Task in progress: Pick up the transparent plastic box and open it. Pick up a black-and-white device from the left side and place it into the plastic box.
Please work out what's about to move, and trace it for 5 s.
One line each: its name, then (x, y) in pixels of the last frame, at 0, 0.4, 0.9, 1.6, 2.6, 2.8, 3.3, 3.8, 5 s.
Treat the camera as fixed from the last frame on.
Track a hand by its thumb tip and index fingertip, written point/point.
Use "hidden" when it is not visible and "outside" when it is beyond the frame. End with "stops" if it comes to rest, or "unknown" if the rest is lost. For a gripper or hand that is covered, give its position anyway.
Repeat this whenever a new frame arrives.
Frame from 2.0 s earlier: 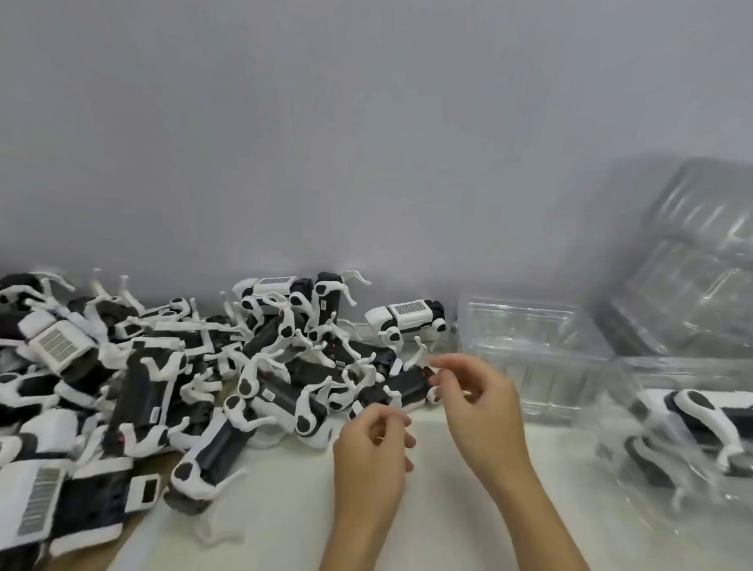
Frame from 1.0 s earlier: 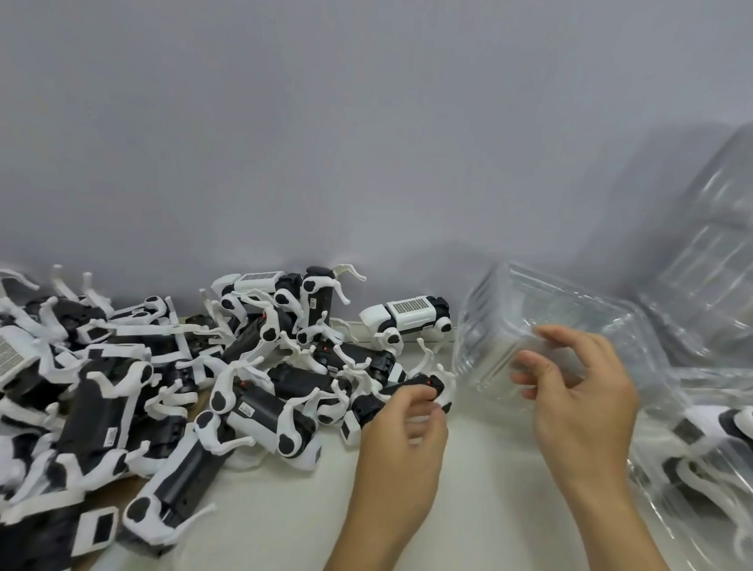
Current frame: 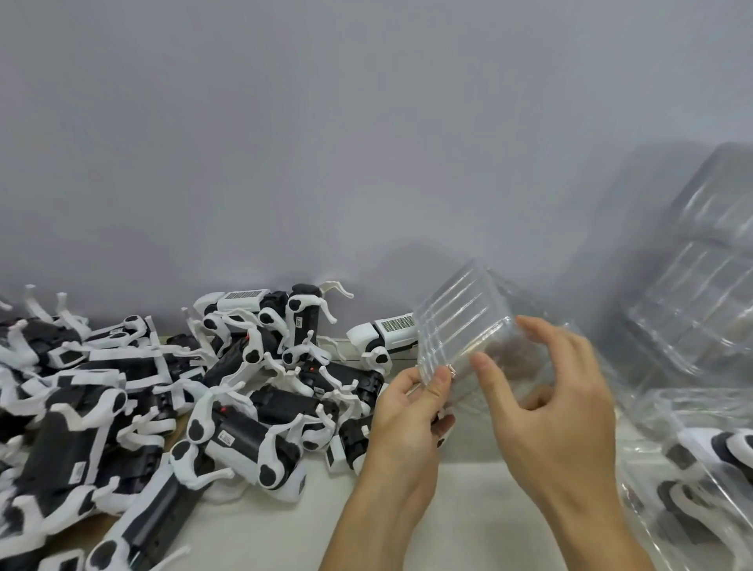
clear plastic box: (506, 341) (510, 342) (506, 345) (534, 279) (532, 304) (536, 311) (503, 466) outside outside
stack of clear plastic boxes: (504, 350) (508, 351) (503, 354) (532, 357) (600, 394) (600, 394) (600, 394) (600, 394) (560, 376)
left hand: (452, 371)/(451, 374) (452, 368)/(459, 367) (442, 374)/(447, 370) (456, 358)/(455, 405) (384, 339)/(401, 323) (372, 385)/(398, 372) (237, 447)/(280, 396) (347, 520)/(329, 430) (330, 522)/(346, 487)
right hand: (481, 348)/(510, 320) (496, 344)/(525, 327) (495, 349)/(517, 334) (477, 338)/(496, 303) (464, 353)/(484, 315) (455, 368)/(477, 330) outside/(393, 509) outside (498, 334)/(502, 333)

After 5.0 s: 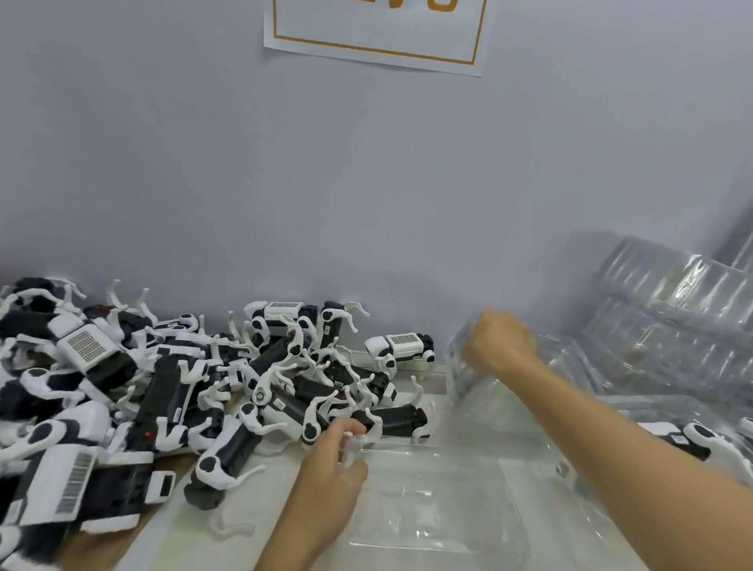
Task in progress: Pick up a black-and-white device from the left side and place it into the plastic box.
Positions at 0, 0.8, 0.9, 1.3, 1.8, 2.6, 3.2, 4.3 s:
clear plastic box: (429, 500) (427, 492) (426, 494) (426, 493) (430, 494) (442, 515) (433, 517) (424, 515)
black-and-white robot dog: (401, 350) (401, 350) (401, 350) (399, 348) (413, 288) (470, 409) (422, 452) (423, 466)
left hand: (358, 461)/(372, 434) (356, 455)/(370, 431) (354, 454)/(367, 429) (355, 444)/(366, 427) (362, 437)/(373, 424) (370, 437)/(382, 424) (366, 446)/(383, 420) (383, 442)/(377, 421)
right hand: (478, 347)/(480, 346) (450, 352)/(475, 371) (459, 336)/(482, 341) (408, 357)/(392, 333) (423, 299)/(416, 271) (448, 416)/(462, 399) (415, 477)/(417, 447) (412, 487)/(407, 445)

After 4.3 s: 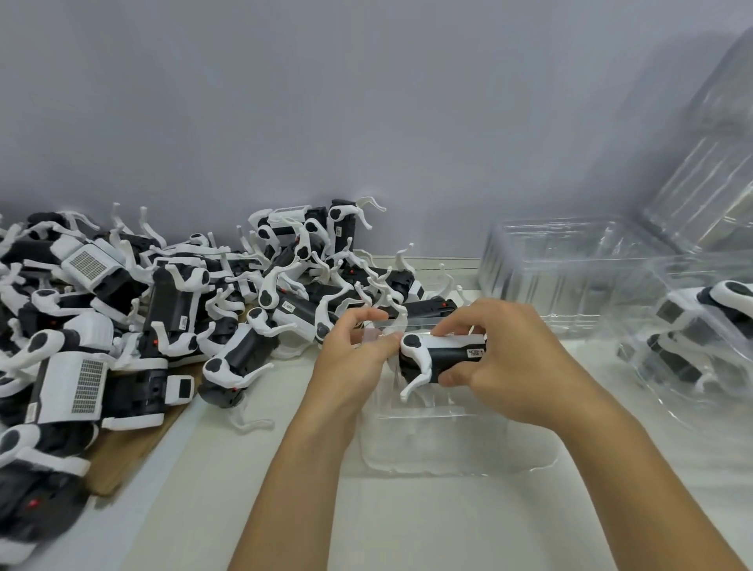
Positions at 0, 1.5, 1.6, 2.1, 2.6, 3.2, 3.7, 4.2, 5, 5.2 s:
black-and-white robot dog: (449, 357) (455, 368) (455, 368) (457, 368) (456, 370) (458, 370) (457, 369) (447, 367) (455, 368) (453, 368)
left hand: (402, 336)/(394, 314) (425, 356)/(414, 356) (425, 356)/(414, 356) (426, 355)/(414, 356) (426, 349)/(413, 351) (431, 353)/(416, 353) (433, 358)/(418, 351) (394, 320)/(400, 318) (402, 330)/(401, 318) (405, 329)/(400, 317)
right hand: (438, 379)/(429, 337) (469, 359)/(469, 334) (474, 354)/(480, 343) (476, 344)/(488, 346) (477, 347)/(489, 349) (502, 395)/(513, 354) (480, 381)/(489, 334) (397, 379)/(398, 345) (478, 350)/(484, 340) (475, 346)/(487, 344)

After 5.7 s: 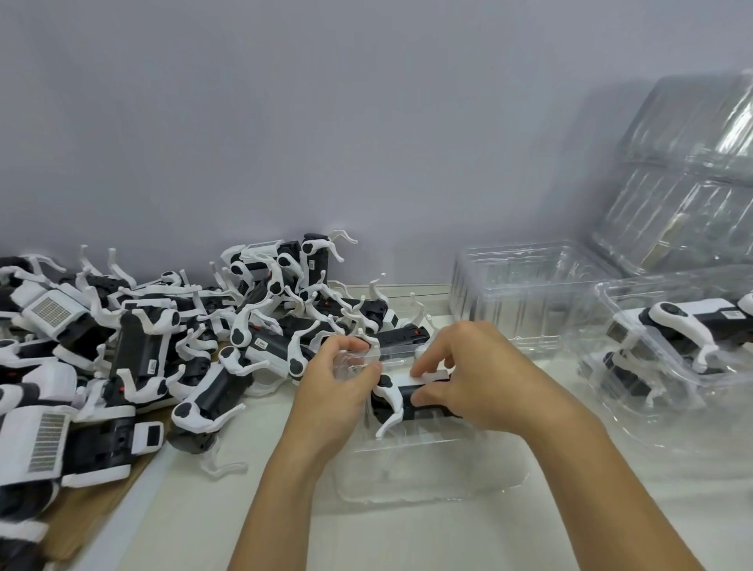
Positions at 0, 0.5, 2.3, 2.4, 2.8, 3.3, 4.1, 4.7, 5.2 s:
clear plastic box: (428, 429) (428, 428) hidden hidden hidden hidden hidden (420, 415) (442, 444)
black-and-white robot dog: (424, 397) (424, 397) hidden hidden hidden hidden hidden (424, 391) (443, 413)
right hand: (406, 391)/(410, 369) (427, 338)/(423, 341) unknown

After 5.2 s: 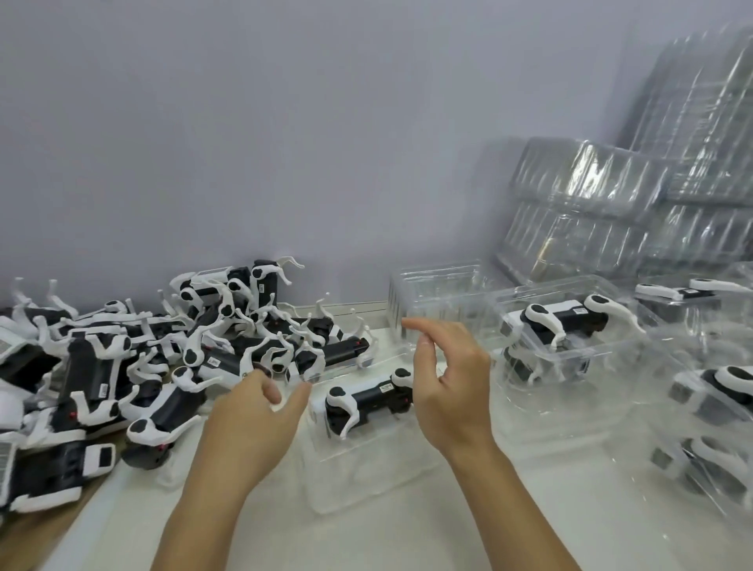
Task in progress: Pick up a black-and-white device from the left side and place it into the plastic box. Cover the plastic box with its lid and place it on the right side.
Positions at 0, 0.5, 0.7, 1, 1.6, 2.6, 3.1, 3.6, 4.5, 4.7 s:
clear plastic box: (376, 430) (408, 405) (423, 401) (438, 398) (439, 393) (492, 385) (540, 379) (550, 378) stops
black-and-white robot dog: (373, 400) (403, 381) (415, 377) (434, 373) (435, 371) (496, 359) (539, 355) (548, 354) (536, 358) (536, 358)
stacked clear boxes with robot dogs: (565, 356) (565, 356) (565, 356) (565, 356) (565, 356) (565, 356) (659, 340) (678, 336) (672, 309) (672, 309)
left hand: (312, 382)/(283, 400) (330, 380)/(338, 383) (327, 374)/(355, 379) (347, 365)/(376, 377) (353, 369)/(380, 369) (408, 347)/(450, 359) (436, 329)/(479, 358) (451, 322)/(490, 354) (452, 297)/(440, 301) (442, 283)/(441, 288)
right hand: (423, 337)/(399, 317) (421, 339)/(395, 322) (426, 337)/(402, 320) (435, 335)/(408, 319) (434, 334)/(407, 321) (450, 334)/(420, 324) (487, 335)/(456, 324) (487, 334)/(459, 327) (433, 340)/(411, 337) (430, 342)/(409, 337)

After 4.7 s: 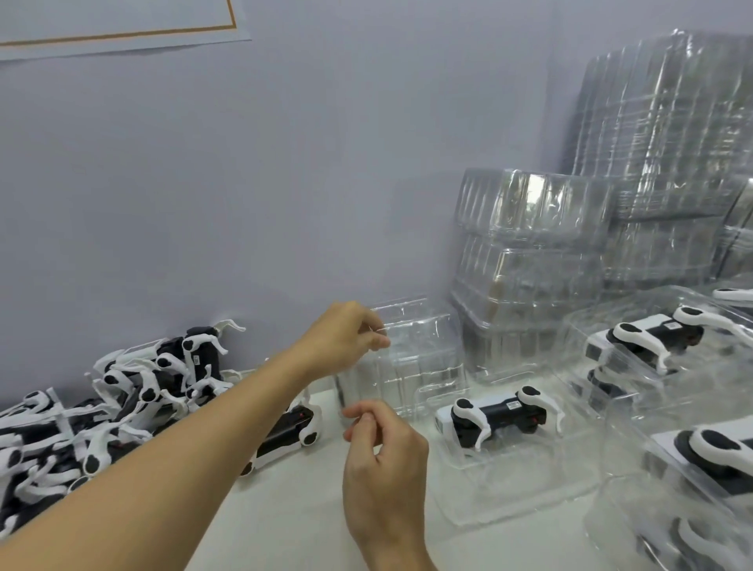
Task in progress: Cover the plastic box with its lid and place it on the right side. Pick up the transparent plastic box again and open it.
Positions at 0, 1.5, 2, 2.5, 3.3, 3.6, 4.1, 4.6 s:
clear plastic box: (400, 351) (238, 533) (248, 544) (268, 537) (272, 536) (267, 541) (259, 559) (259, 559)
black-and-white robot dog: (280, 436) (280, 436) (280, 436) (280, 436) (279, 418) (260, 364) (271, 388) (318, 392)
left hand: (386, 338)/(384, 344) (240, 521)/(240, 491) (206, 473)/(198, 440) (233, 476)/(222, 440) (244, 400)/(254, 413) (207, 358)/(224, 362) (190, 407)/(207, 400) (203, 368)/(230, 389)
right hand: (364, 419)/(336, 419) (359, 391)/(328, 389) (342, 466)/(307, 426) (360, 461)/(320, 424) (357, 464)/(319, 430) (345, 436)/(320, 425) (304, 431)/(321, 348) (302, 415)/(323, 346)

